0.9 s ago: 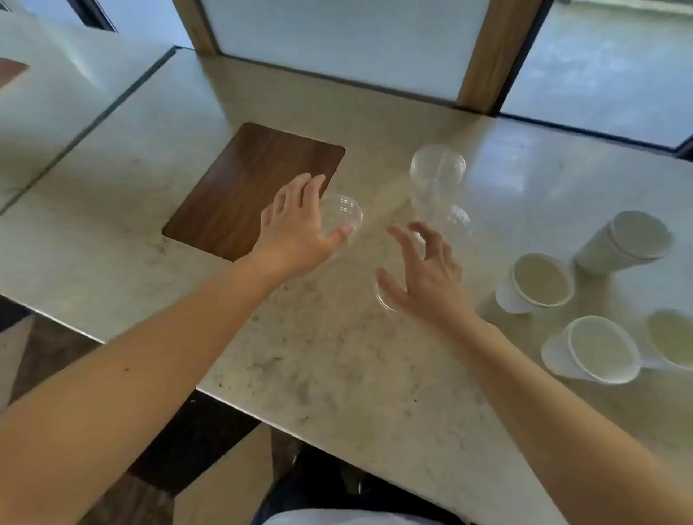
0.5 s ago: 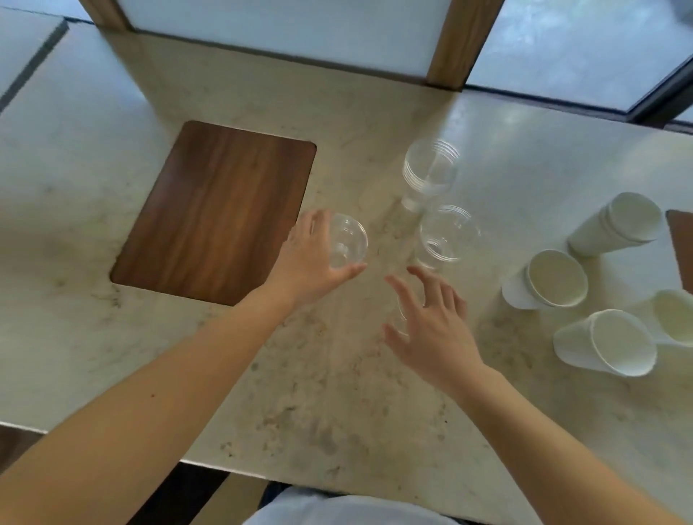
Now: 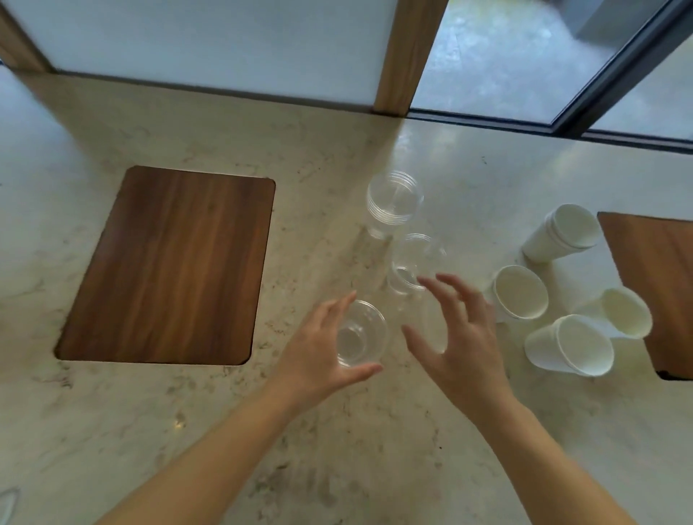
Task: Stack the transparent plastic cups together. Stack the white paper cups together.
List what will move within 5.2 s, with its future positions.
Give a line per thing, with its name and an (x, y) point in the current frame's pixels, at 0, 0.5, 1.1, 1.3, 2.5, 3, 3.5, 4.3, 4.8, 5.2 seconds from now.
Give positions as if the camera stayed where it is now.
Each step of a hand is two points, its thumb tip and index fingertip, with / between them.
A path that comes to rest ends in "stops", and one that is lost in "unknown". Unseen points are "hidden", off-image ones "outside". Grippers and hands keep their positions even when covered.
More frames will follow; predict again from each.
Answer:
transparent plastic cup: (357, 333) (393, 339) (464, 313) (471, 275) (414, 287) hidden hidden hidden hidden hidden
transparent plastic cup: (442, 316) (404, 326) (499, 317) (491, 277) (445, 278) hidden hidden hidden hidden hidden
transparent plastic cup: (415, 263) (415, 263) (423, 263) (420, 275) (404, 295) hidden hidden hidden hidden hidden
stack of transparent plastic cups: (392, 202) (392, 202) (392, 202) (392, 202) (367, 325) (369, 334) stops
white paper cup: (515, 294) (515, 294) (515, 294) (515, 294) (515, 294) (515, 294) (515, 294) (627, 362) (592, 368) (593, 362)
white paper cup: (572, 346) (572, 346) (572, 346) (572, 346) (572, 346) (572, 346) (572, 346) (587, 365) (597, 376) (596, 369)
white paper cup: (616, 313) (616, 313) (616, 313) (616, 313) (616, 313) (616, 313) (616, 313) (616, 313) (616, 313) (653, 309)
left hand: (384, 368)/(353, 289) (395, 380)/(375, 310) (439, 294)/(408, 233) (444, 306)/(412, 249) (393, 356)/(354, 283) (382, 388)/(353, 365) (572, 326)/(546, 269) (669, 397)/(646, 321) (620, 403)/(612, 333) (626, 394)/(590, 324)
right hand: (406, 326)/(422, 279) (364, 356)/(381, 296) (472, 322)/(517, 273) (453, 286)/(499, 232) (419, 308)/(455, 241) (459, 361)/(463, 323) (571, 357)/(601, 328) (587, 365)/(573, 344) (647, 345)/(663, 329) (658, 316)/(687, 287)

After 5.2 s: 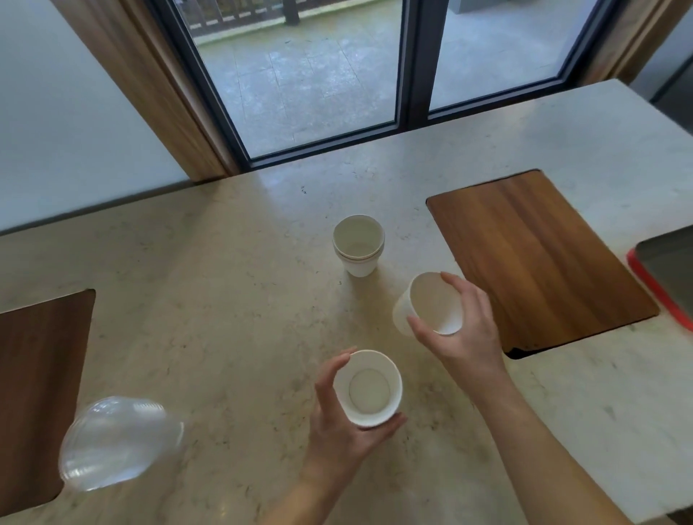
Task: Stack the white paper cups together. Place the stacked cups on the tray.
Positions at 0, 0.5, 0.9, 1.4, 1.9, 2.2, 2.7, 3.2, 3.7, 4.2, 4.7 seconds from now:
stack of transparent plastic cups: (119, 443) (119, 443) (119, 443) (119, 443) (119, 443) (119, 443) (165, 426) (395, 497) outside outside outside
white paper cup: (368, 396) (372, 378) (406, 348) (400, 307) hidden hidden hidden hidden hidden hidden hidden
white paper cup: (430, 304) (387, 364) (427, 331) (438, 292) hidden hidden hidden hidden hidden hidden hidden
stack of white paper cups: (358, 245) (358, 245) (358, 245) (359, 344) (367, 340) (362, 336) (371, 404) outside outside outside outside
left hand: (404, 414)/(345, 351) (373, 398)/(362, 352) (385, 255)/(344, 208) (386, 372)/(360, 305) (283, 429)/(270, 421) (184, 464)/(117, 481) (215, 436)/(192, 420) outside/(395, 462) outside outside outside
right hand: (409, 319)/(440, 275) (366, 396)/(382, 331) (411, 342)/(421, 318) (423, 314)/(429, 285) (342, 395)/(377, 327) (329, 386)/(368, 329) (313, 444)/(374, 397) outside outside outside outside

